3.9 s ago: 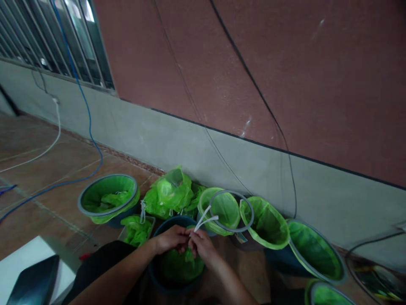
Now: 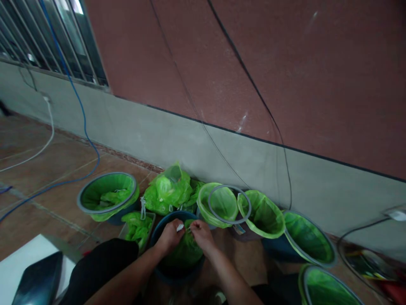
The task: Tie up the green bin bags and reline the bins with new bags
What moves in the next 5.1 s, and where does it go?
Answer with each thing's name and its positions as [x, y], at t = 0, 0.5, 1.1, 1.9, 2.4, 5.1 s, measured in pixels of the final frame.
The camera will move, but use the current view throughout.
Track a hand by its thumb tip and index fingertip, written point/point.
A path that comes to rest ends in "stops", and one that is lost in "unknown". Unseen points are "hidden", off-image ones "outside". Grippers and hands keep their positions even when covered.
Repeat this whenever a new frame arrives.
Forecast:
green bin bag with white drawstring: [184, 250] [188, 246] [184, 244] [184, 247] [182, 247] [190, 228]
left hand: [182, 230]/[183, 233] [181, 231]/[183, 235] [187, 217]/[183, 229] [190, 222]/[189, 227] unknown
right hand: [192, 228]/[189, 230] [198, 226]/[197, 226] [197, 220]/[197, 225] [191, 225]/[188, 230] [190, 237]/[192, 244] [182, 248]/[179, 215]

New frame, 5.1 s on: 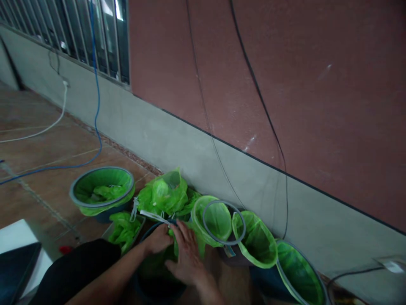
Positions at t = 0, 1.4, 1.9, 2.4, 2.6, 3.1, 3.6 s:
green bin bag with white drawstring: [183, 241] [177, 191] [160, 188] [162, 183] [162, 183] [138, 175] [138, 175]
left hand: [174, 242]/[178, 242] [163, 183]/[158, 174] [153, 191]/[152, 183] unknown

